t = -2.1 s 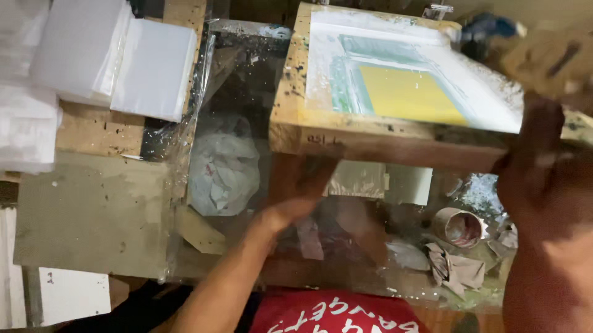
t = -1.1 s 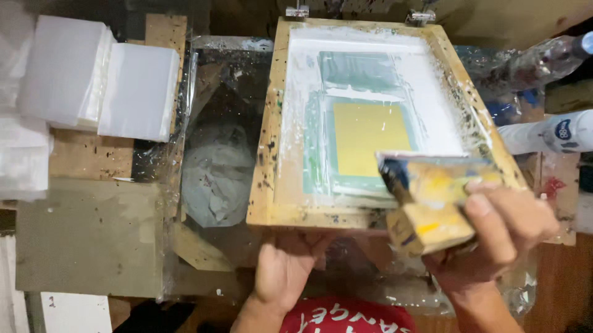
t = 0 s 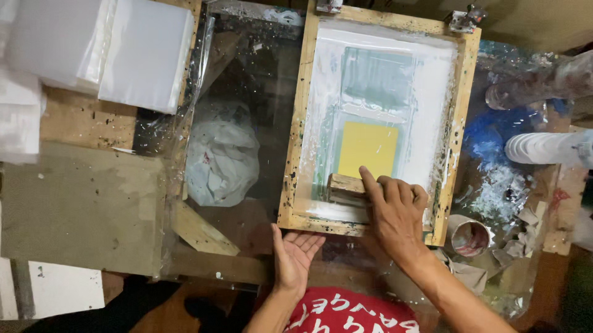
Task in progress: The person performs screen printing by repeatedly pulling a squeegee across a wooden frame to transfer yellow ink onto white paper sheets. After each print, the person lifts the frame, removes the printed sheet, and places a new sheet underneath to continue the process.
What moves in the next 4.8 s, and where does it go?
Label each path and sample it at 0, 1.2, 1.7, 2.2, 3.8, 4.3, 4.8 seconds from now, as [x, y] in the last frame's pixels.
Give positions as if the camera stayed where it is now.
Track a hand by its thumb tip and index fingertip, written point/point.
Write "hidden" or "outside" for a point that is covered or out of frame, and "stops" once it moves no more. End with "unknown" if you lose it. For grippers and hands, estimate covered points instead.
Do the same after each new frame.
wooden screen printing frame: [375, 123] [413, 99] [434, 84] [469, 59] hidden hidden hidden
wooden squeegee: [361, 188] [533, 143] [590, 91] outside hidden hidden hidden
white printed sheet: hidden hidden hidden hidden [127, 160] [82, 213] [82, 213]
left hand: [271, 235]/[305, 232] [287, 231]/[326, 214] [333, 156]/[331, 155] [355, 110]/[349, 94] [91, 217]/[86, 214] [74, 266]/[71, 267] [156, 257]/[137, 251]
right hand: [382, 205]/[365, 176] [531, 181]/[550, 137] unknown

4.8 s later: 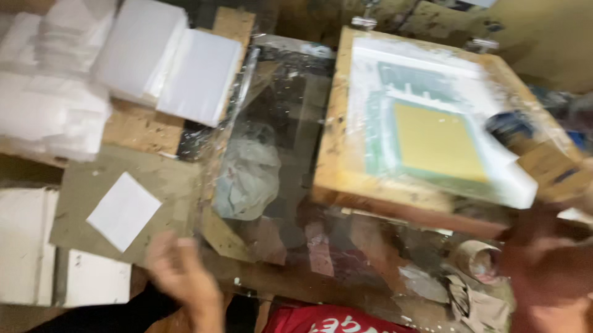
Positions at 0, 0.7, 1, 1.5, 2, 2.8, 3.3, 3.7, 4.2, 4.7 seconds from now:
wooden screen printing frame: hidden [442, 121] [416, 145] [397, 149] stops
wooden squeegee: hidden [572, 146] [463, 217] [410, 104] [392, 204] [395, 151] [385, 196] [380, 204] [388, 141] [384, 210]
left hand: [188, 253]/[172, 245] [363, 246]/[356, 218] [370, 286]/[346, 245] [348, 271]/[328, 267] [349, 268]/[329, 268] [352, 268]/[331, 265] [340, 252]/[332, 257] [339, 251]/[332, 255] [340, 252]/[335, 253] [339, 251]/[337, 251]

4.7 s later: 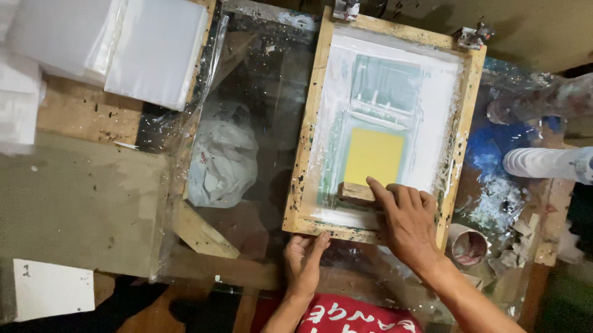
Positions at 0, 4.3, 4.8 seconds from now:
white printed sheet: hidden [131, 192] [112, 206]
left hand: [326, 239]/[323, 238] [95, 255]/[84, 254] unknown

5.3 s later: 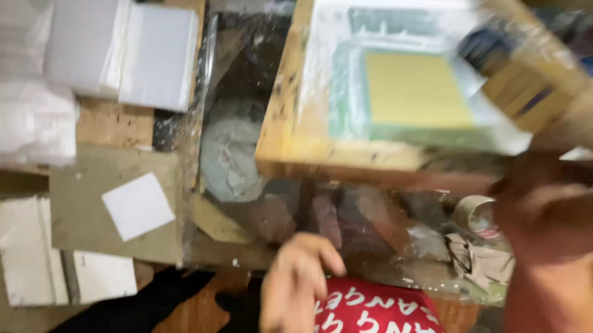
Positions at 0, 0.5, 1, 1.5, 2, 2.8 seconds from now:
wooden screen printing frame: [412, 79] [381, 107] [373, 106] stops
wooden squeegee: [524, 79] [405, 98] [375, 3] [365, 152] [362, 185] [362, 107]
left hand: [313, 279]/[324, 266] [339, 244]/[328, 228] [339, 241]/[331, 226] [338, 238]/[329, 238] [329, 224]/[324, 234] [333, 222]/[333, 224]
right hand: [563, 126]/[574, 125] [431, 117]/[422, 84] [379, 13]/outside [382, 160]/[369, 140] [370, 210]/[366, 169] [377, 122]/[363, 93]

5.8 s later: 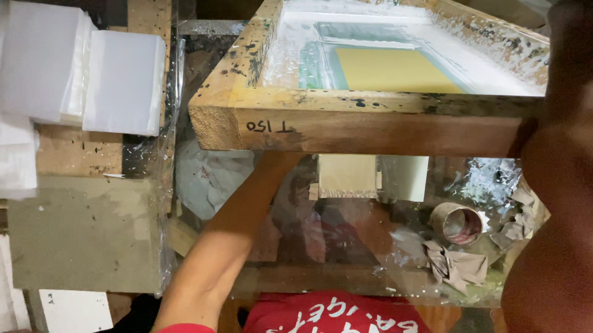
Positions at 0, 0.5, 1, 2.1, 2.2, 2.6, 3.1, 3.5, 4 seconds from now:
wooden screen printing frame: hidden hidden [391, 80] [352, 124] stops
wooden squeegee: hidden hidden [522, 27] [344, 91] [344, 109] [347, 204] [342, 194] [342, 90] [341, 186]
white printed sheet: hidden hidden [177, 206] [125, 248] hidden hidden hidden hidden hidden
left hand: [269, 122]/[264, 122] [307, 151]/[309, 157] [116, 233]/[108, 230] [320, 261]/[304, 251] [320, 262]/[306, 250] [320, 260]/[302, 260] [322, 260]/[305, 253] [318, 249]/[303, 253] [313, 239]/[309, 237]

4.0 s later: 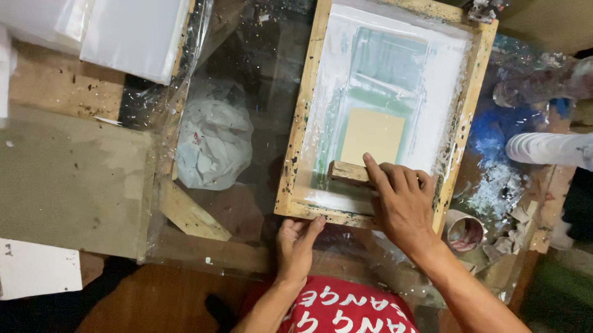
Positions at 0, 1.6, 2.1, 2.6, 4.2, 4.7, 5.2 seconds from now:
wooden screen printing frame: [382, 111] [382, 111] [409, 104] hidden [458, 67] [458, 81] [480, 83]
wooden squeegee: [363, 175] [376, 103] [443, 161] hidden hidden outside outside
white printed sheet: hidden hidden hidden hidden [340, 166] [159, 195] [159, 195]
left hand: [321, 224]/[315, 222] [326, 228]/[317, 225] [347, 247]/[341, 233] [343, 100]/[343, 110] [265, 134]/[270, 133] [79, 200]/[37, 196] [354, 200]/[350, 166]
right hand: [382, 196]/[369, 162] [386, 126]/[384, 91] [460, 178]/[471, 141] unknown

